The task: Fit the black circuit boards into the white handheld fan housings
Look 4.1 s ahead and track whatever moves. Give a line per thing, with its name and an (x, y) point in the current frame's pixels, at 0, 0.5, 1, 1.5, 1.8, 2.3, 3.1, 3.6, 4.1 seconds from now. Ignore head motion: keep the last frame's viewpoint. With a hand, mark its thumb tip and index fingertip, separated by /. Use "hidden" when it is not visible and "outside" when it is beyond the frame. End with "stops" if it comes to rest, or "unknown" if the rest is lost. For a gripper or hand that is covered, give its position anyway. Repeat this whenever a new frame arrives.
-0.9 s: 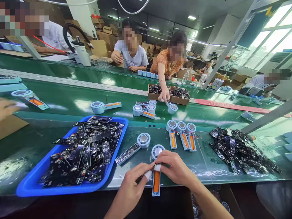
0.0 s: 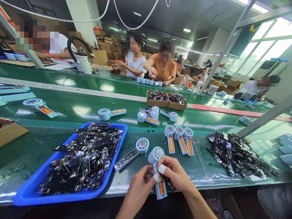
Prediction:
white handheld fan housing with orange battery: (158, 170) (152, 170) (152, 170) (153, 169) (153, 168) (153, 163) (159, 157) stops
black circuit board: (169, 182) (167, 166) (159, 188) (159, 175) (159, 179) (157, 173) (161, 163) stops
left hand: (157, 174)/(155, 169) (152, 169)/(152, 165) (151, 170)/(151, 164) (153, 174)/(152, 164) (151, 169)/(152, 165) (155, 168)/(151, 160) (131, 170)/(134, 159) (134, 172)/(136, 160) (136, 170)/(137, 154)
right hand: (156, 169)/(157, 173) (162, 171)/(163, 160) (155, 196)/(158, 196) (157, 171)/(160, 185) (157, 187)/(157, 170) (160, 187)/(156, 163) (166, 171)/(164, 155) (166, 174)/(161, 162) (165, 174)/(160, 159)

